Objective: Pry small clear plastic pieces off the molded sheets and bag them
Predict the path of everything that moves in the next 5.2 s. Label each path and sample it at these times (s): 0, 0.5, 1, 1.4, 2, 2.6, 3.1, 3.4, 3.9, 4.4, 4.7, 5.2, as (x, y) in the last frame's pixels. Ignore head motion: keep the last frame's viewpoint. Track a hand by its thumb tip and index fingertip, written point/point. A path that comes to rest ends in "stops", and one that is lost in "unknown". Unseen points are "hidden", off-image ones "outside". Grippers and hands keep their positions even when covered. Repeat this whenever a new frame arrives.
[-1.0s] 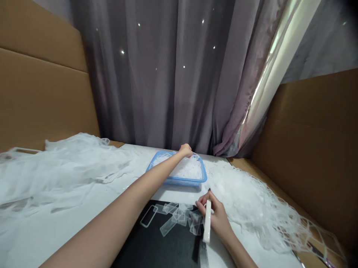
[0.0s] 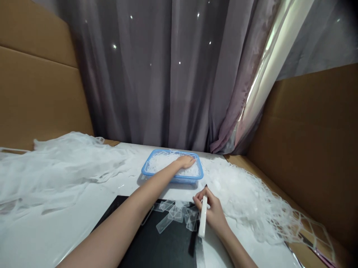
white craft knife: (203, 214) (204, 214) (202, 214) (204, 214) (202, 212) (204, 210) (204, 210) (202, 210) (218, 204) (220, 207) (220, 206) (236, 204)
pile of clear plastic pieces: (178, 213) (178, 213) (178, 213) (178, 213) (178, 213) (178, 213) (178, 213) (178, 213) (178, 213) (178, 213) (183, 213) (215, 193)
rectangular plastic rim: (144, 215) (144, 215) (147, 182) (150, 169) (149, 172) (149, 172) (149, 172) (149, 172) hidden hidden hidden hidden
left hand: (197, 162)/(194, 162) (162, 195)/(162, 195) (146, 180)/(145, 183) (154, 163)/(155, 163) (162, 158)/(163, 157) (176, 151)/(176, 153) (174, 144)/(172, 148) (175, 147)/(173, 150) (194, 165)/(195, 164) (155, 228)/(161, 217) (171, 250)/(180, 214) (220, 213)/(220, 194)
right hand: (195, 198)/(199, 202) (195, 196)/(200, 201) (193, 197)/(198, 203) (195, 196)/(200, 203) (194, 196)/(199, 202) (198, 194)/(202, 200) (197, 194)/(202, 200) (195, 195)/(201, 201) (210, 187)/(210, 198) (213, 186)/(206, 200) (213, 187)/(207, 200) (232, 183)/(224, 192)

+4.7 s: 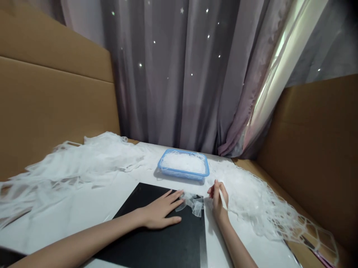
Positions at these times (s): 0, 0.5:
white craft knife: (222, 197) (236, 196)
pile of clear plastic pieces: (191, 202) (220, 190)
left hand: (180, 223)/(188, 201) (223, 205)/(224, 190)
right hand: (217, 181)/(211, 192) (233, 179)/(226, 186)

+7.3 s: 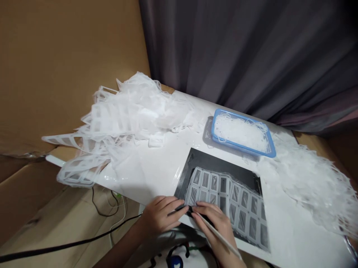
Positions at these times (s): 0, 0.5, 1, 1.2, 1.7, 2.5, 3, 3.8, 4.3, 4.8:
white craft knife: (216, 233) (203, 242) (255, 226) (266, 218) (215, 203) (209, 208) (229, 207) (228, 205) (220, 209) (229, 214)
molded plastic sheet: (225, 203) (225, 203) (218, 200) (224, 201) (227, 200) (227, 200) (221, 199) (229, 200) stops
small clear plastic piece: (194, 194) (194, 194) (245, 172) (240, 176) hidden hidden hidden hidden hidden hidden
small clear plastic piece: (197, 176) (197, 176) (197, 176) (197, 176) (197, 176) (197, 176) (203, 174) hidden hidden (195, 190)
left hand: (182, 218)/(187, 208) (182, 218)/(186, 209) (182, 217)/(187, 209) (181, 217)/(187, 209) (180, 212)/(192, 190) (182, 216)/(191, 191) (180, 215)/(191, 191) (183, 215)/(193, 191) (184, 217)/(192, 191) (197, 196)/(197, 194)
right hand: (196, 216)/(192, 212) (194, 221)/(188, 211) (237, 191)/(236, 181) (248, 191)/(247, 186) (197, 190)/(193, 188) (193, 191)/(190, 189) (215, 183)/(211, 180) (211, 192)/(208, 192) (206, 188)/(201, 190) (208, 194)/(203, 190)

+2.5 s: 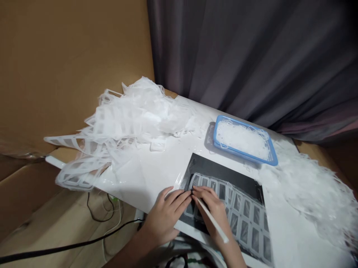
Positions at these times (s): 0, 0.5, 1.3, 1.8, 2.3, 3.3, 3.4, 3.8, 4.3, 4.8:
white craft knife: (211, 217) (233, 217) (231, 215) (222, 219) (233, 224) (235, 198) (243, 207) (268, 248) outside (277, 264)
small clear plastic piece: (196, 181) (205, 180) hidden hidden (197, 197) (180, 185) (186, 184) (214, 201) (215, 225) (220, 212)
left hand: (183, 224)/(192, 198) (180, 224)/(192, 198) (184, 224)/(195, 198) (185, 226)/(194, 198) (199, 203)/(199, 202) (179, 189)/(176, 197) (184, 193)/(182, 198) (207, 219)/(208, 223) (210, 251)/(208, 258) (216, 231)/(213, 240)
right hand: (195, 198)/(191, 196) (218, 190)/(213, 187) (214, 200)/(210, 200) (208, 196)/(203, 197) (211, 202)/(205, 198) (216, 184)/(213, 188) (219, 189)/(215, 192) (238, 229)/(233, 237) (240, 262)/(229, 261) (241, 241)/(233, 241)

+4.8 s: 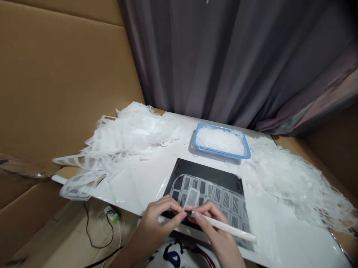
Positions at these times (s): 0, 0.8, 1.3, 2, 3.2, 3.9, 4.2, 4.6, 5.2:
white craft knife: (224, 226) (227, 222) (224, 226) (222, 227) (222, 225) (240, 233) (250, 229) (275, 230) (271, 236)
small clear plastic piece: (191, 199) (196, 195) (196, 195) (198, 196) (197, 205) (205, 207) (220, 201) (245, 202) (241, 201)
thin plastic edge trim: hidden hidden hidden (195, 203) (201, 210) (202, 211) (207, 208) (195, 204) (207, 136)
left hand: (184, 212)/(182, 220) (190, 201)/(188, 208) (189, 200)/(188, 209) (187, 208)/(188, 214) unknown
right hand: (197, 213)/(196, 218) (200, 202)/(198, 208) (199, 204)/(196, 208) (203, 202)/(200, 202) (205, 205)/(216, 211) (216, 204)/(226, 213) (224, 202)/(234, 212) (249, 198)/(259, 213) (250, 207)/(253, 210)

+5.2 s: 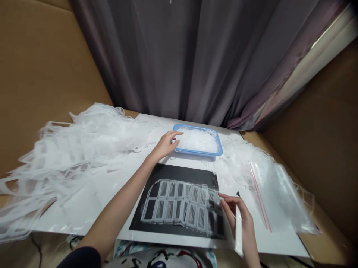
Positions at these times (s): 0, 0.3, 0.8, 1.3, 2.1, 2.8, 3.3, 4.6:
white craft knife: (238, 226) (241, 229) (235, 233) (183, 207) (178, 209) (169, 222) (214, 192) (185, 207)
small clear plastic piece: (216, 197) (205, 193) stops
thin plastic edge trim: (181, 138) (177, 146) (173, 144) hidden hidden hidden hidden hidden
small clear plastic piece: (163, 189) (163, 189) (163, 189) (163, 189) (163, 189) (163, 189) (202, 165) (195, 176)
left hand: (179, 141)/(182, 135) (178, 151)/(177, 150) (174, 150)/(173, 146) (149, 197)/(149, 195) (155, 199)/(154, 198) (154, 199)/(154, 202) (153, 199)/(153, 203) (159, 209)/(166, 202)
right hand: (221, 203)/(225, 204) (223, 206)/(227, 207) (222, 199)/(210, 193) (167, 201)/(167, 203) (163, 203)/(162, 203) (162, 203)/(156, 199) (204, 178)/(204, 175) (170, 201)/(169, 204)

